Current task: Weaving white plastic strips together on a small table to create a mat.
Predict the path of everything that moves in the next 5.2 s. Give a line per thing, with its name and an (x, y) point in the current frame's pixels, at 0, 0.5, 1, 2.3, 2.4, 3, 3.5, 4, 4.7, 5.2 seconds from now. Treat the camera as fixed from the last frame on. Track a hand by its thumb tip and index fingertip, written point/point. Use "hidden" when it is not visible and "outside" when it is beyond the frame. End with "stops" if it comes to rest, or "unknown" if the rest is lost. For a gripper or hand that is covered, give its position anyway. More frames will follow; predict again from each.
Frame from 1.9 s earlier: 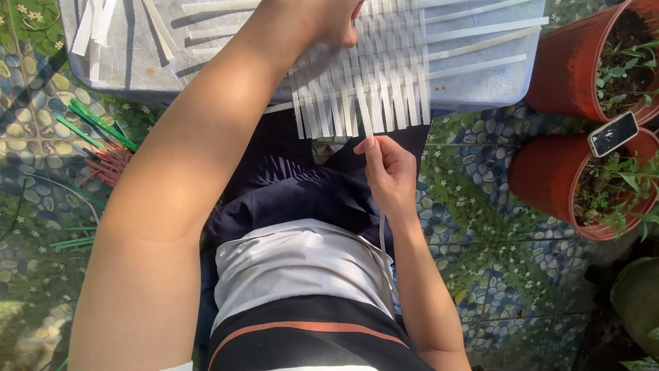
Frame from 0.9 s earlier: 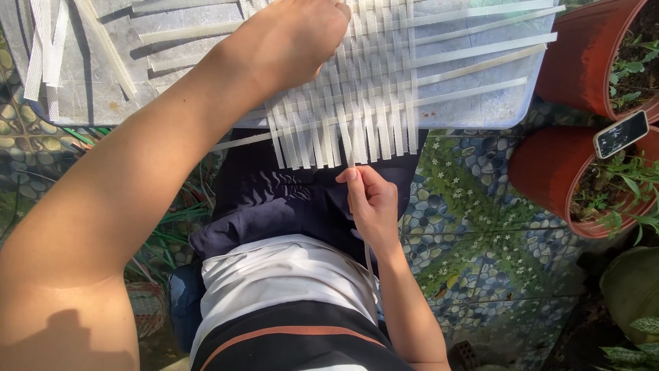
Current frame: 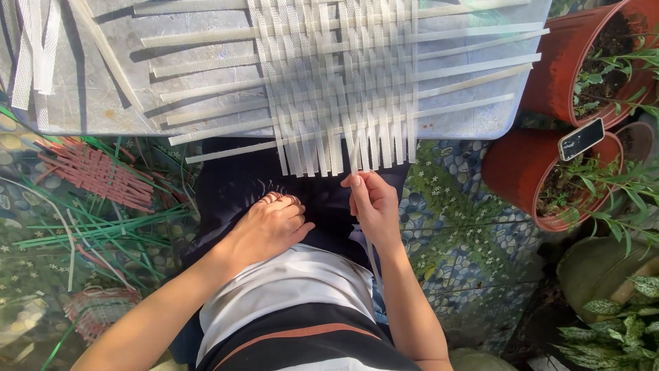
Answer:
long white plastic strip: (353, 163) (354, 167) (359, 180) (356, 182) (351, 176) (354, 176) (353, 174) (351, 173) (348, 172) (344, 168)
left hand: (311, 224)/(302, 221) (318, 232)/(308, 211) (331, 108)/(335, 82) (319, 104)/(335, 80) (316, 106)/(337, 80) (290, 77)/(286, 56) (325, 65)/(318, 84) (329, 56)/(315, 73) (329, 64)/(325, 70) (331, 59)/(320, 73)
right hand: (357, 177)/(343, 186) (352, 184)/(339, 194) (362, 193)/(352, 216) (361, 197)/(339, 212) (355, 187)/(333, 206) (356, 191)/(342, 217) (355, 191)/(340, 216) (354, 191)/(340, 216) (350, 188)/(336, 212) (347, 181)/(333, 204)

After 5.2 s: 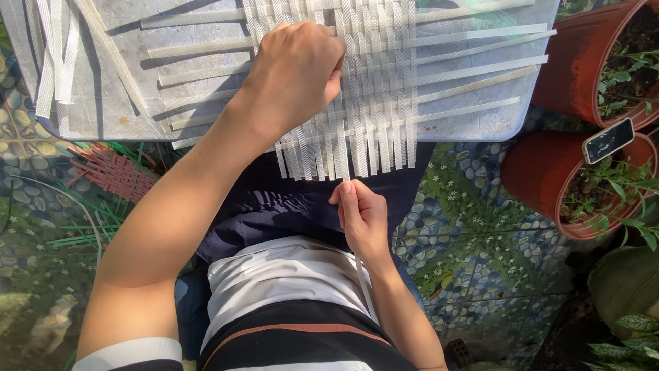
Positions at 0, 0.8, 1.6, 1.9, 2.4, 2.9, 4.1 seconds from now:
left hand: (333, 63)/(321, 77) (332, 89)/(328, 76) (338, 105)/(330, 75) (335, 100)/(329, 72) stops

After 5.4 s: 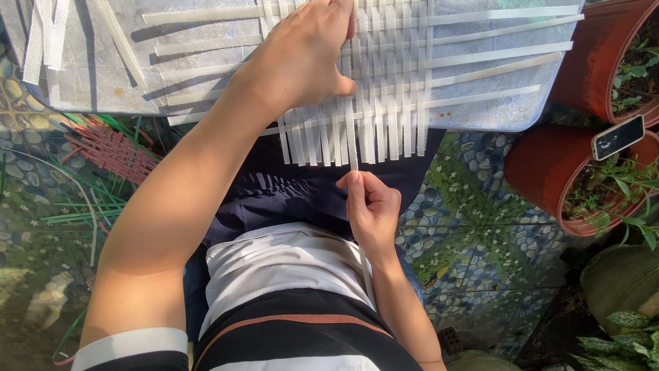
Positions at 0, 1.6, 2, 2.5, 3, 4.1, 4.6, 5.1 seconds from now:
long white plastic strip: (352, 151) (352, 149) (353, 146) (354, 144) (355, 142) (358, 145) (356, 141) (352, 138)
left hand: (351, 92)/(344, 40) (348, 89)/outside (350, 16)/(344, 7) unknown

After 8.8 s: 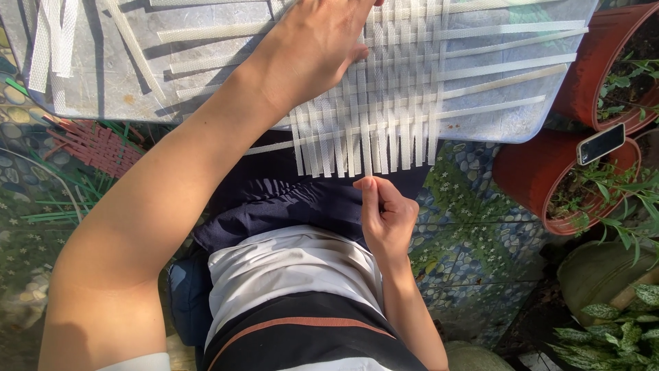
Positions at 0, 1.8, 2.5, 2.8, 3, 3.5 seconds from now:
left hand: (372, 47)/(373, 4) (357, 43)/(344, 22) (355, 32)/outside (351, 35)/outside (350, 33)/outside (353, 34)/outside
right hand: (369, 182)/(357, 189) (368, 187)/(355, 199) stops

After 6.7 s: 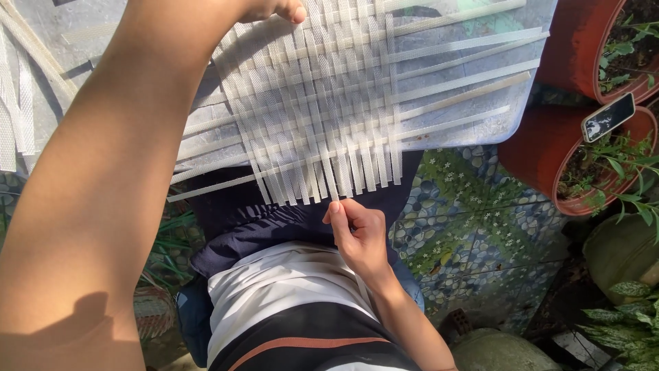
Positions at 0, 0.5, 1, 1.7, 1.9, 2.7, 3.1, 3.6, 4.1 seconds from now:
right hand: (336, 204)/(325, 226) (331, 198)/(320, 215) (333, 215)/(325, 231) (332, 210)/(324, 226) (330, 212)/(323, 226) (330, 213)/(321, 226) (328, 210)/(320, 218) (329, 207)/(323, 217) (339, 226)/(330, 238)

